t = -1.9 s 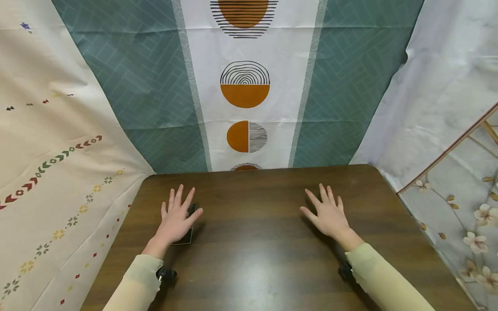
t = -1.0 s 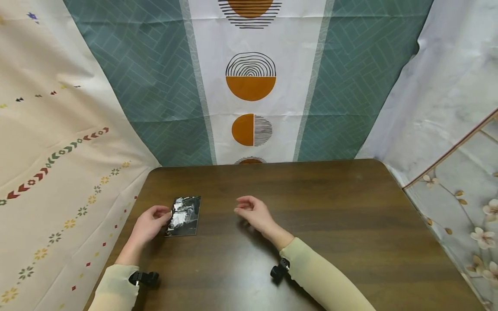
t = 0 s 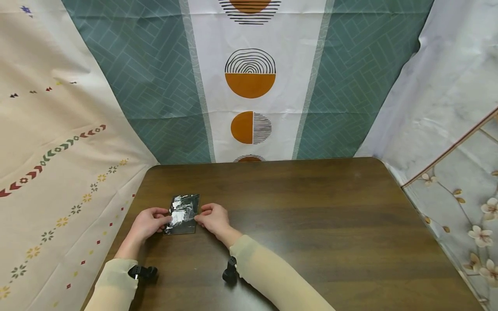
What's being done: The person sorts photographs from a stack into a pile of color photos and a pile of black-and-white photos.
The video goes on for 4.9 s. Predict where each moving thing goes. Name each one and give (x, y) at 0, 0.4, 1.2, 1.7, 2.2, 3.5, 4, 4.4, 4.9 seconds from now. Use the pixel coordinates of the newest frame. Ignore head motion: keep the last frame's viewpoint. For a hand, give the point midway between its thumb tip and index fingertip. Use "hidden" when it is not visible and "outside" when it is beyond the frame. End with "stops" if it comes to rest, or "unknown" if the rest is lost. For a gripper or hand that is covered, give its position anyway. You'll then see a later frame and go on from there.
dark black-and-white photo with white figure: (182, 214) (182, 214) (183, 214) (183, 214) (182, 211) (245, 200) (250, 199) (247, 189) (243, 185)
left hand: (167, 216) (166, 217) (167, 216) (167, 215) (166, 213) (229, 204) (235, 202) (233, 191) (229, 187)
right hand: (195, 215) (193, 216) (193, 217) (193, 217) (193, 215) (254, 205) (259, 203) (254, 193) (250, 188)

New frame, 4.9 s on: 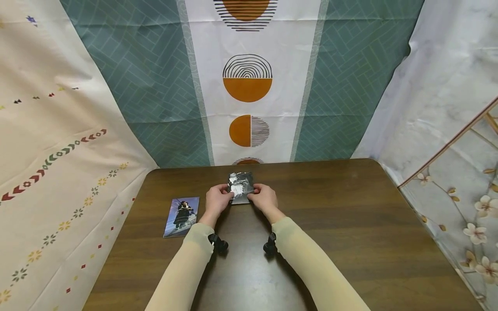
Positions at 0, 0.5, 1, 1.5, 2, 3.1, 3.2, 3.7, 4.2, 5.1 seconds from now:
left hand: (228, 189) (228, 190) (228, 190) (228, 190) (221, 190) (164, 216) stops
right hand: (248, 190) (248, 190) (248, 191) (248, 191) (245, 187) (195, 216) (194, 216) (192, 218) stops

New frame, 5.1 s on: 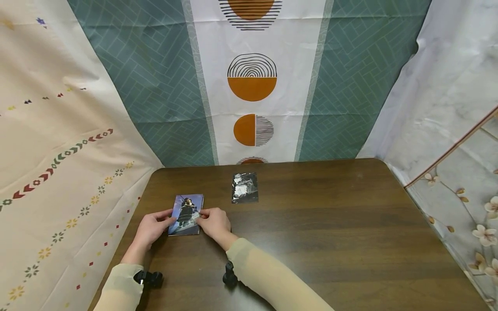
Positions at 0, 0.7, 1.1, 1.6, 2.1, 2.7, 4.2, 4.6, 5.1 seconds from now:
color photo with purple-blue sky: (186, 214) (193, 204) (211, 196) (240, 191) (270, 189) (284, 186) stops
left hand: (171, 215) (178, 207) (196, 199) (226, 193) (257, 191) (272, 187) stops
right hand: (195, 216) (204, 207) (220, 200) (249, 194) (280, 194) (293, 191) (295, 187) stops

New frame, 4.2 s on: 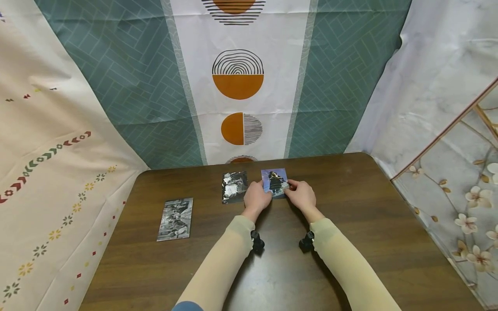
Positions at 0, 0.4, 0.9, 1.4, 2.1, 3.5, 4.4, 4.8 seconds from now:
left hand: (263, 186) (264, 186) (264, 186) (263, 186) (251, 192) (189, 206) (156, 219) (159, 220)
right hand: (285, 185) (285, 185) (285, 185) (286, 184) (285, 184) (223, 203) (193, 213) (189, 215)

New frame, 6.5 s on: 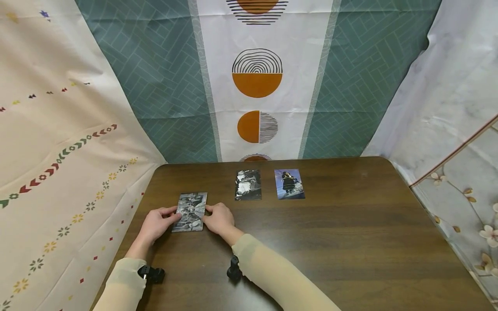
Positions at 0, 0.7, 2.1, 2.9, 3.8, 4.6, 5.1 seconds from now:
gray black-and-white group scene photo: (190, 212) (189, 209) (217, 194) (240, 188) (247, 182) stops
left hand: (176, 212) (175, 208) (203, 193) (226, 186) (233, 183) stops
right hand: (201, 212) (199, 209) (227, 195) (250, 190) (255, 184) stops

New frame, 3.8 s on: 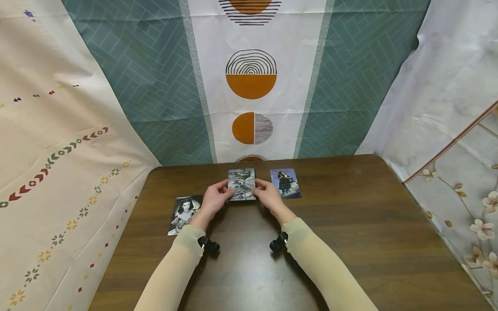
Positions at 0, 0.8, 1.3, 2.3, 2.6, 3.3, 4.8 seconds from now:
left hand: (229, 185) (231, 186) (231, 186) (231, 185) (231, 185) (231, 185) (211, 194)

